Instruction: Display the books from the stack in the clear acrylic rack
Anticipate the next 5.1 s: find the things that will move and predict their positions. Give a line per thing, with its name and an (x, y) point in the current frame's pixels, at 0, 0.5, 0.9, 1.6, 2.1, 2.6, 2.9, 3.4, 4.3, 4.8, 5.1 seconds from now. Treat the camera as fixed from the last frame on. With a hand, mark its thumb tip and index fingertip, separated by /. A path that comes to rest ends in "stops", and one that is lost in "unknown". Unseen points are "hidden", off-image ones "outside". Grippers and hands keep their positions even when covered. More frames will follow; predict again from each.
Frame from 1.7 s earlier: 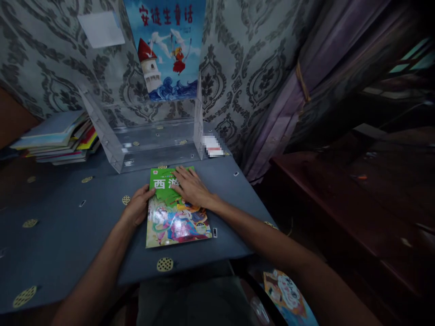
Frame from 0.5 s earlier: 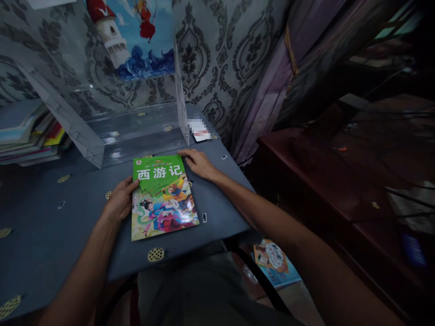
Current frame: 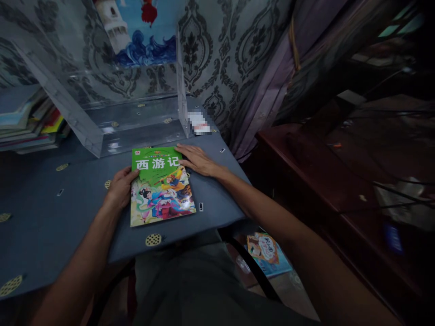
left hand: (143, 170)/(143, 167) (144, 165)/(145, 157) (163, 159)/(170, 152) (171, 159)/(180, 151) (175, 171)/(185, 166) (184, 203)/(194, 197) (185, 216)/(197, 209) (184, 214)/(197, 208) (151, 190)/(154, 183) (145, 196)/(146, 183) (146, 196)/(147, 183)
right hand: (177, 162)/(173, 150) (183, 152)/(175, 143) (184, 148)/(176, 139) (184, 147)/(175, 141) (181, 154)/(175, 146) (180, 155)/(174, 147) (180, 156)/(174, 147) (178, 160)/(172, 151) (184, 217)/(177, 188) (179, 218)/(169, 192) (156, 234)/(147, 205)

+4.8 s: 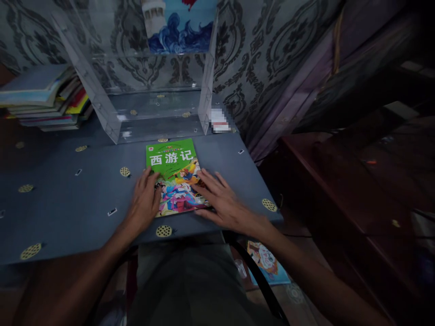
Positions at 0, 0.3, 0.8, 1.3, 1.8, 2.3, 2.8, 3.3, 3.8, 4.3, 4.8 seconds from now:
green Journey to the West picture book: (175, 175) (175, 175) (175, 179) (175, 183) (178, 182) (178, 176) (180, 165) (178, 170) (178, 169) (175, 166) (173, 164)
left hand: (160, 187)/(161, 174) (160, 187)/(161, 174) (149, 170)/(144, 161) (152, 162)/(155, 159) (157, 163)/(160, 155) (156, 160)/(160, 154) (163, 144)/(168, 143) (159, 148)/(165, 147) (159, 150)/(163, 145) (154, 150)/(157, 143) (149, 147)/(158, 146)
right hand: (192, 214)/(184, 186) (168, 225)/(161, 196) (183, 177)/(185, 160) (188, 172)/(187, 158) (188, 172)/(187, 158) (192, 164)/(193, 147) (194, 144)/(192, 137) (194, 143)/(192, 137) (194, 150)/(190, 141) (195, 155)/(186, 154) (196, 154)/(185, 151)

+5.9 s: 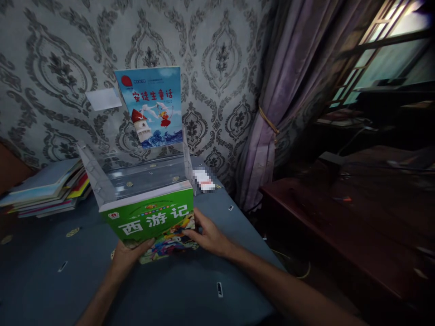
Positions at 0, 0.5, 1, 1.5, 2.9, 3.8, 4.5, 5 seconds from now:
green Journey to the West picture book: (156, 226) (156, 226) (156, 226) (156, 226) (157, 226) (158, 226) (161, 211) (143, 86)
left hand: (152, 238)/(147, 229) (152, 237)/(148, 226) (152, 238)/(149, 227) (151, 238)/(148, 227) (152, 237)/(149, 227) (151, 238)/(149, 225) (154, 219)/(151, 214) (140, 106)/(126, 93)
right hand: (182, 232)/(179, 211) (182, 232)/(178, 214) (182, 231)/(180, 217) (182, 231)/(180, 217) (182, 231)/(180, 219) (182, 231)/(180, 219) (183, 214)/(181, 204) (174, 103)/(176, 77)

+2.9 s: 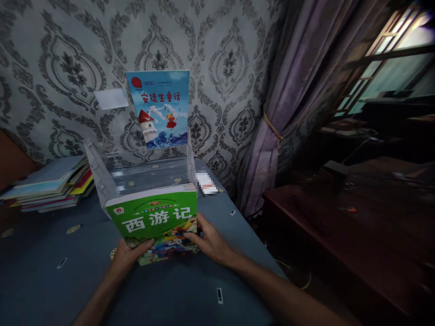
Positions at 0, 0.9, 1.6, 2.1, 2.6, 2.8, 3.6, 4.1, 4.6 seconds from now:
green Journey to the West picture book: (159, 227) (159, 227) (163, 212) (154, 87) (163, 115) (163, 119) (164, 125) (166, 136) (167, 138)
left hand: (153, 238)/(150, 227) (153, 238)/(150, 226) (157, 220)/(153, 214) (150, 107)/(137, 94) (154, 126)/(145, 118) (155, 131)/(146, 124) (158, 137)/(150, 130) (159, 143)/(150, 137) (152, 143)/(143, 138)
right hand: (184, 233)/(182, 221) (184, 234)/(182, 221) (186, 216)/(184, 206) (183, 106)/(186, 81) (181, 125)/(181, 108) (181, 128)/(180, 113) (182, 134)/(181, 121) (183, 140)/(183, 133) (187, 138)/(186, 129)

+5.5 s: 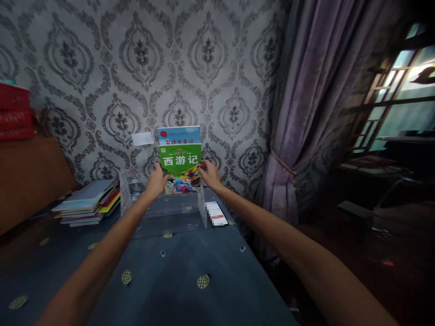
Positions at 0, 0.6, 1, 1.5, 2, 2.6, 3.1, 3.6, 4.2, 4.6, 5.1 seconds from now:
right hand: (199, 169)/(197, 163) (199, 170)/(197, 165) (199, 168)/(197, 164) (200, 167)/(198, 163) (200, 169)/(197, 163) (201, 164)/(196, 161) (197, 164)/(196, 161) (193, 156)/(194, 155) (194, 160)/(192, 157) stops

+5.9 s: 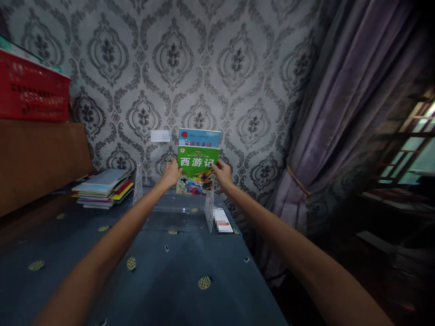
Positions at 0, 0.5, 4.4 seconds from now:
left hand: (180, 169)/(179, 162) (180, 169)/(178, 163) (108, 185)/(110, 184)

